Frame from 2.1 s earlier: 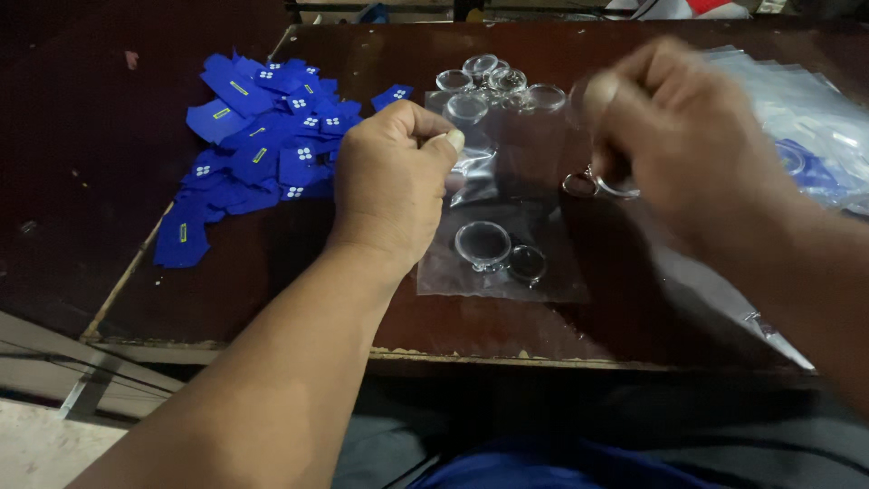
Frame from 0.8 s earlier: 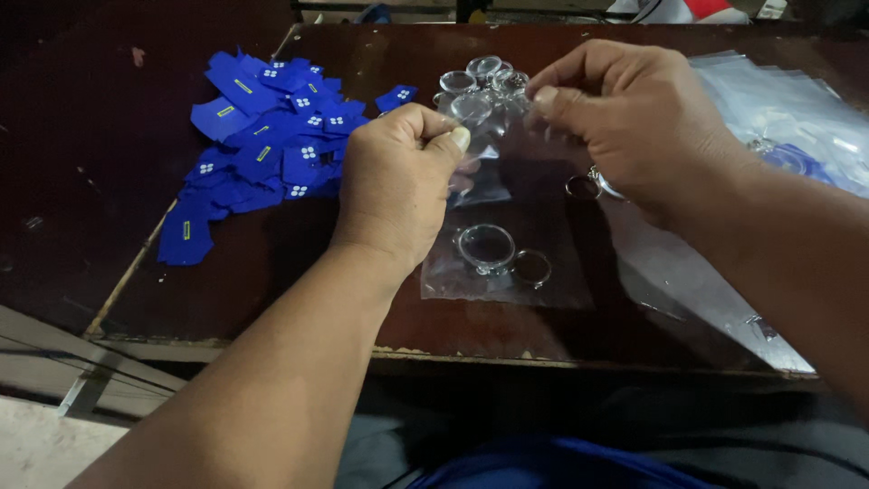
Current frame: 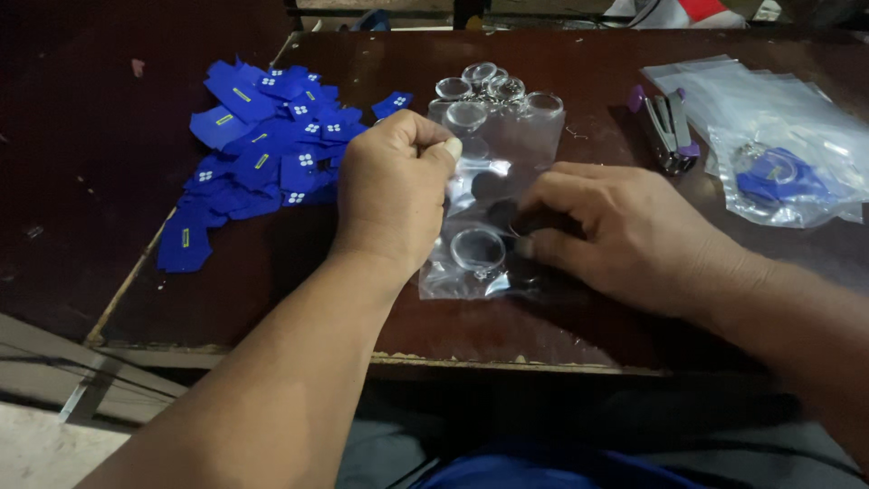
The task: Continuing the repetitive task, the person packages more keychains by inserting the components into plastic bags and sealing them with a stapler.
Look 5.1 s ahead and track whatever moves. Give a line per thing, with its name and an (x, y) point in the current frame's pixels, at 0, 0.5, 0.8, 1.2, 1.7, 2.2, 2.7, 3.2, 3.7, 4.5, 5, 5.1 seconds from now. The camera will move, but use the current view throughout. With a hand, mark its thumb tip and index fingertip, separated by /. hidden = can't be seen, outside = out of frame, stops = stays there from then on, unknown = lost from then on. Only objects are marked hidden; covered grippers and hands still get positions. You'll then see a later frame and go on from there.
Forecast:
clear plastic bag with keychain: (494, 201) (493, 206) (497, 207) (502, 212) (502, 211) (506, 212) (503, 207) (504, 209) (510, 211) stops
clear round plastic disc: (509, 217) (515, 217) (532, 201) (548, 70) (515, 86) (531, 226) (530, 234) (545, 218) (555, 62) (527, 88) (558, 224) (563, 248)
left hand: (454, 147)/(454, 157) (455, 148)/(454, 158) (455, 144)/(457, 154) (466, 149)/(467, 152) (471, 149)/(469, 159) (463, 152)/(466, 156) (460, 151)/(463, 157) (461, 147)/(461, 157) (466, 154)/(467, 159) (472, 151)/(467, 157) (464, 151)/(462, 154) (464, 152)/(461, 158)
right hand: (524, 245)/(530, 225) (522, 236)/(528, 209) (548, 220)/(535, 189) (557, 59)/(558, 64) (514, 82)/(518, 76) (528, 91)/(515, 89) (532, 258)/(519, 221) (548, 233)/(549, 214) (562, 60)/(574, 52) (534, 87)/(534, 81) (541, 89)/(534, 72) (566, 89)/(557, 69)

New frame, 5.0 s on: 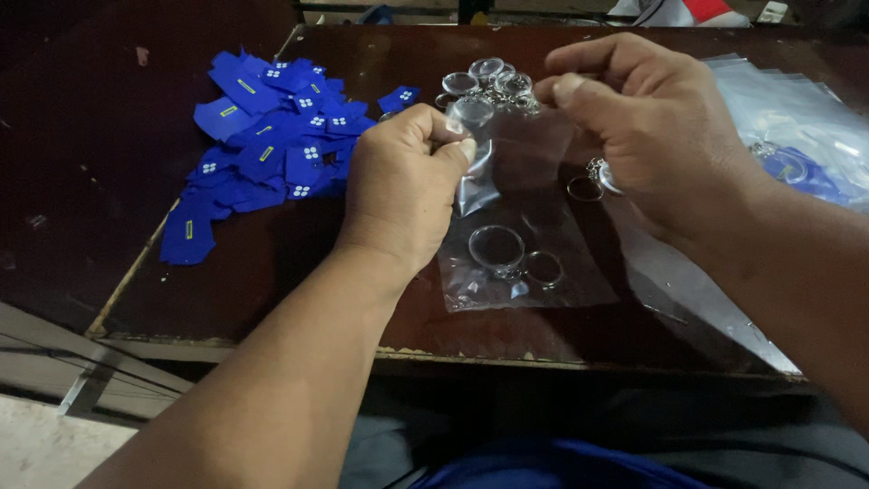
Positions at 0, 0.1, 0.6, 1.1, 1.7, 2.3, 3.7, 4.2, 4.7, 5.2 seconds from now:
clear round plastic disc: (565, 221) (570, 245) (552, 230) (576, 219) (579, 48) (533, 79) (580, 251) (590, 157) (537, 85) (557, 95)
right hand: (552, 83)/(545, 66) (577, 83)/(568, 63) (554, 252)/(531, 217) (574, 245)/(567, 208) (589, 39)/(580, 40) (537, 70)/(540, 69) (574, 213)/(556, 190) (604, 177)/(582, 160) (528, 80)/(543, 78) (551, 84)/(556, 86)

